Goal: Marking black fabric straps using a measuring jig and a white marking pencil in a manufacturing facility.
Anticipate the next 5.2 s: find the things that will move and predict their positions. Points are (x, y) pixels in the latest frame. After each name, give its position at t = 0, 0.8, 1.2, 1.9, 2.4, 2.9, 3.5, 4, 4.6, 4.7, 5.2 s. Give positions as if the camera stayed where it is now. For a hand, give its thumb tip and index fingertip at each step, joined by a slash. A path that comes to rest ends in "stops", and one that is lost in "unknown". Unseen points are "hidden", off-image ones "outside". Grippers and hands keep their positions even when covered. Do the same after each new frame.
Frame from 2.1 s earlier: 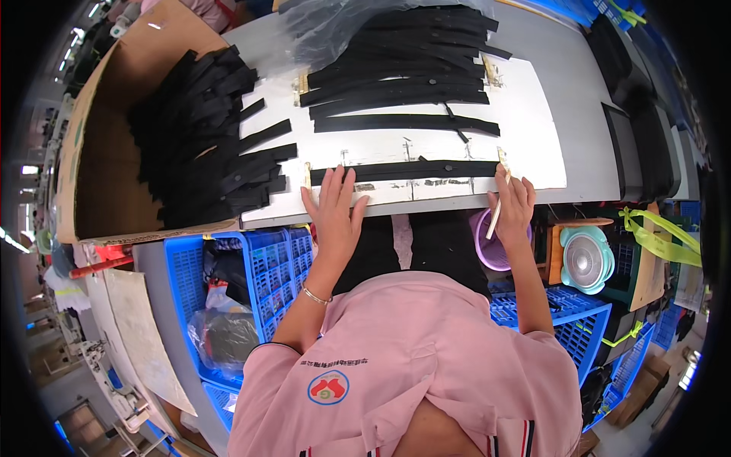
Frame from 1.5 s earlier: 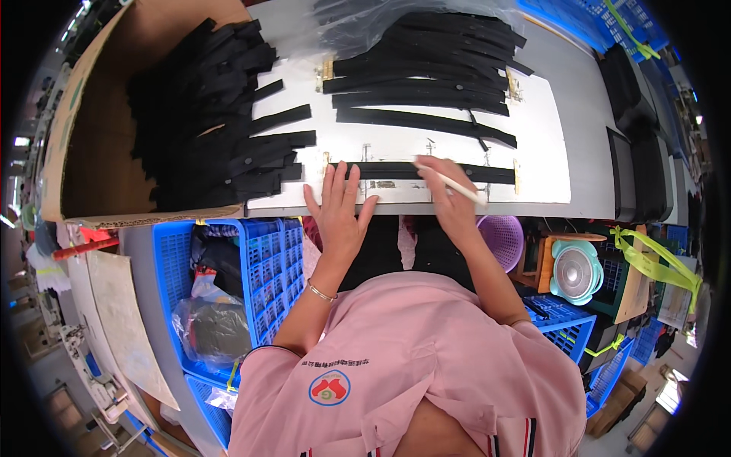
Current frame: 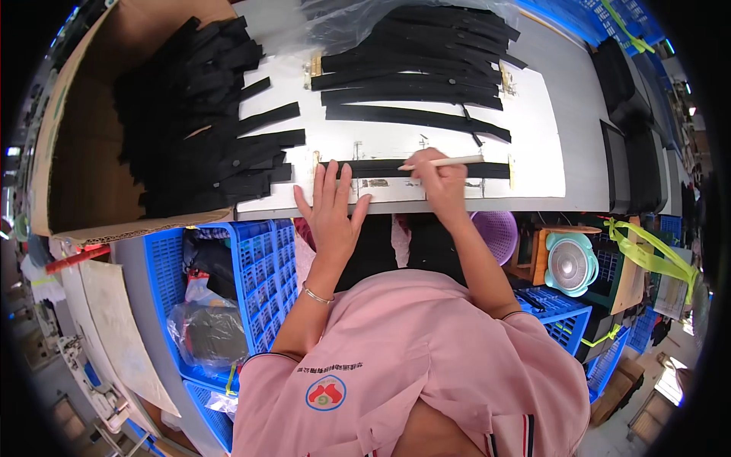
white marking pencil: (442, 162) (456, 163) (458, 165) (515, 162) (505, 162) (501, 162) (519, 169) (519, 167) (512, 160) (510, 159) (519, 166)
black fabric strap: (413, 168) (413, 168) (413, 168) (413, 168) (413, 168) (413, 168) (414, 169) (414, 119) stops
black fabric strap: hidden hidden hidden hidden hidden hidden hidden hidden (239, 152) (234, 154) (334, 148)
left hand: (366, 198)/(348, 168) (399, 191)/(394, 166) (412, 177)/(410, 171) (408, 176)/(408, 170) (465, 174)/(466, 167) (463, 174)/(464, 167) (458, 186)/(459, 163) (413, 136)/(417, 110) (300, 133)/(299, 122) (289, 138)/(290, 126) (409, 153)/(409, 143)
right hand: (413, 159)/(406, 165) (435, 154)/(431, 159) (435, 159)/(432, 168) (497, 153)/(485, 160) (487, 154)/(478, 161) (484, 159)/(478, 169) (502, 160)/(491, 170) (503, 154)/(493, 164) (498, 149)/(487, 157) (496, 149)/(486, 156) (501, 150)/(492, 145)

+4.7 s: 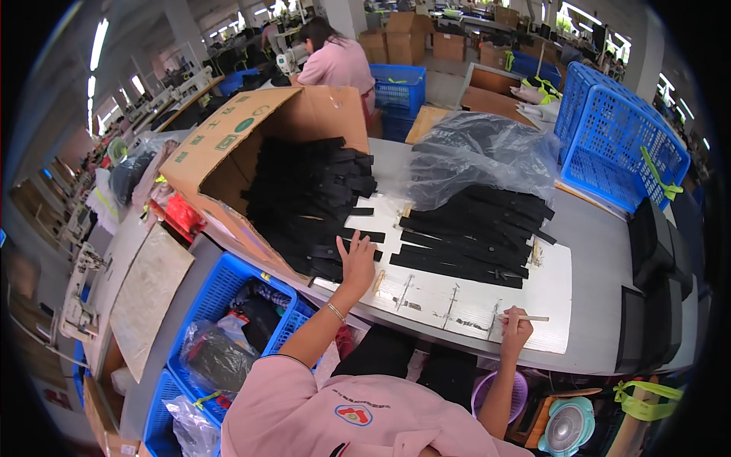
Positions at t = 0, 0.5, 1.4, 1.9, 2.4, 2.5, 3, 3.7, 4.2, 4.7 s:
white marking pencil: (524, 318) (529, 323) (495, 357) (501, 356) (473, 323) (456, 307) (436, 296) (434, 299) (483, 312) (478, 311)
black fabric strap: (329, 247) (397, 274) (447, 309) stops
left hand: (370, 256)/(374, 249) (447, 297)/(450, 290) (429, 321)/(428, 297) (412, 316)/(405, 287) (409, 316)/(397, 286) (410, 316)/(398, 286) (411, 317)/(400, 288) (409, 315)/(400, 287) (407, 316)/(398, 287) (431, 316)/(430, 294)
right hand: (514, 308)/(506, 314) (517, 309)/(512, 305) (499, 342)/(506, 329) (504, 339)/(509, 328) (460, 309)/(458, 301) (438, 297)/(433, 295) (419, 288)/(416, 290) (415, 294)/(410, 300) (468, 301)/(463, 303) (464, 302)/(459, 304)

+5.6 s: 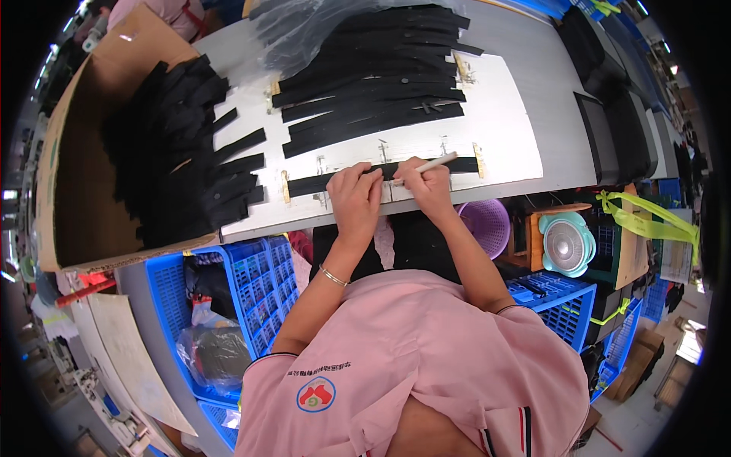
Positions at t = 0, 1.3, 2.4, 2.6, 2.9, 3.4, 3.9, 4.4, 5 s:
white marking pencil: (427, 167) (477, 162) (492, 164) (490, 163) (493, 164) (444, 206) (479, 201) (435, 180) (359, 163)
black fabric strap: hidden hidden (204, 177) (200, 182) (278, 170) (354, 162) (383, 172) stops
left hand: (379, 181)/(377, 174) (436, 171)/(436, 164) (295, 164)/(296, 136) (256, 164)/(254, 153) (357, 160)/(356, 154) (408, 185)/(401, 153) (353, 201)/(333, 175) (344, 203)/(317, 179) (347, 203)/(319, 178)
right hand: (407, 166)/(401, 175) (456, 158)/(449, 165) (474, 153)/(462, 159) (472, 151)/(461, 158) (472, 150)/(462, 148) (436, 188)/(440, 167) (473, 181)/(476, 162) (410, 166)/(407, 157) (335, 168)/(333, 170)

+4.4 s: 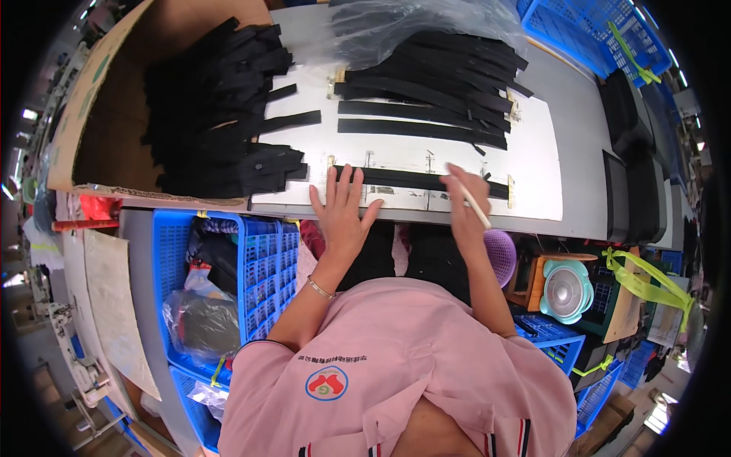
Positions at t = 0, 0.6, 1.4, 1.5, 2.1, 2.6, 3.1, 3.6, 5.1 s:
white marking pencil: (471, 200) (403, 168) (415, 174) (443, 176) (461, 175) (459, 178) (488, 188) (520, 182) (516, 186)
left hand: (378, 202)/(359, 173) (382, 202)/(363, 172) (379, 203)/(362, 174) (380, 204)/(361, 174) (391, 201)/(378, 171) (419, 190)/(418, 182) (415, 189)/(415, 183) (461, 194)/(471, 183) (472, 193)/(464, 185)
right hand: (451, 182)/(449, 172) (380, 166)/(376, 168) (391, 174)/(386, 181) (417, 170)/(410, 176) (439, 166)/(433, 172) (438, 173)/(432, 182) (471, 181)/(459, 186) (507, 171)/(492, 177) (503, 174)/(488, 181)

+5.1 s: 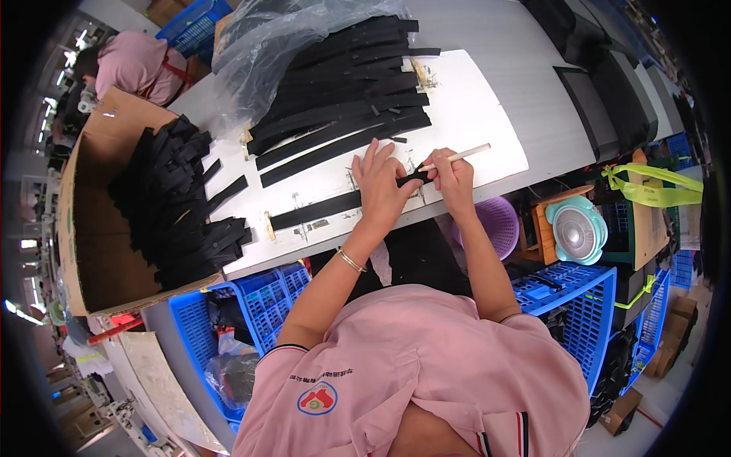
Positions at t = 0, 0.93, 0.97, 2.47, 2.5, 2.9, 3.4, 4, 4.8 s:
white marking pencil: (457, 157) (447, 159) (447, 160) (469, 156) (468, 156) (463, 151) (455, 147) (451, 148) (410, 211)
black fabric strap: (359, 199) (357, 194) (357, 194) (335, 154) stops
black fabric strap: hidden hidden hidden (206, 212) (206, 212) (206, 212) (205, 212) (204, 212) (309, 196)
left hand: (415, 184)/(401, 181) (409, 181)/(406, 174) (409, 182)/(406, 174) (375, 153)/(369, 136) (368, 149)/(365, 133) (242, 186)/(239, 177) (245, 182)/(241, 176) (238, 192)/(240, 187) (390, 193)/(387, 176)
right hand: (436, 151)/(425, 165) (427, 156)/(421, 166) (427, 156)/(421, 165) (447, 150)/(439, 162) (448, 149)/(440, 162) (444, 145)/(436, 158) (436, 143)/(429, 155) (434, 143)/(428, 156) (402, 192)/(399, 178)

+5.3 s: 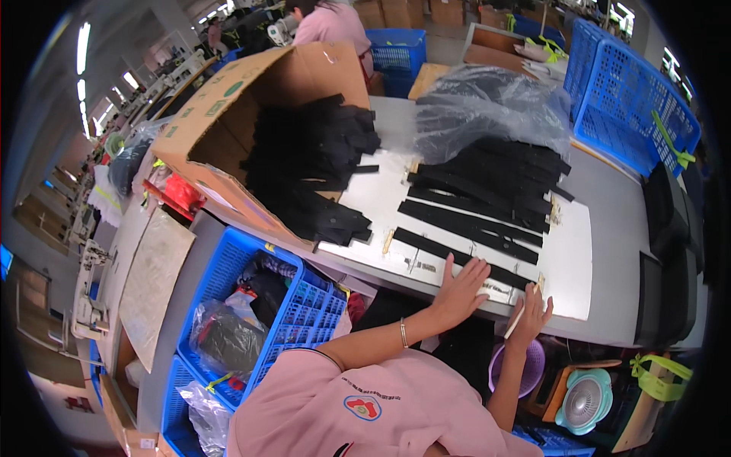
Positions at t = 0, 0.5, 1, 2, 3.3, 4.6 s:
white marking pencil: (517, 316) (521, 316) (523, 313) (460, 249) (444, 257) (495, 268)
left hand: (485, 296)/(487, 267) (437, 266)/(421, 235) (418, 272)/(405, 243) (417, 276)/(408, 246) (418, 277)/(411, 248) (452, 289)/(453, 265)
right hand: (522, 298)/(530, 285) (526, 294)/(531, 281) (527, 294)/(531, 281) (439, 240)/(433, 242) (423, 251)/(421, 256) (478, 259)/(473, 264)

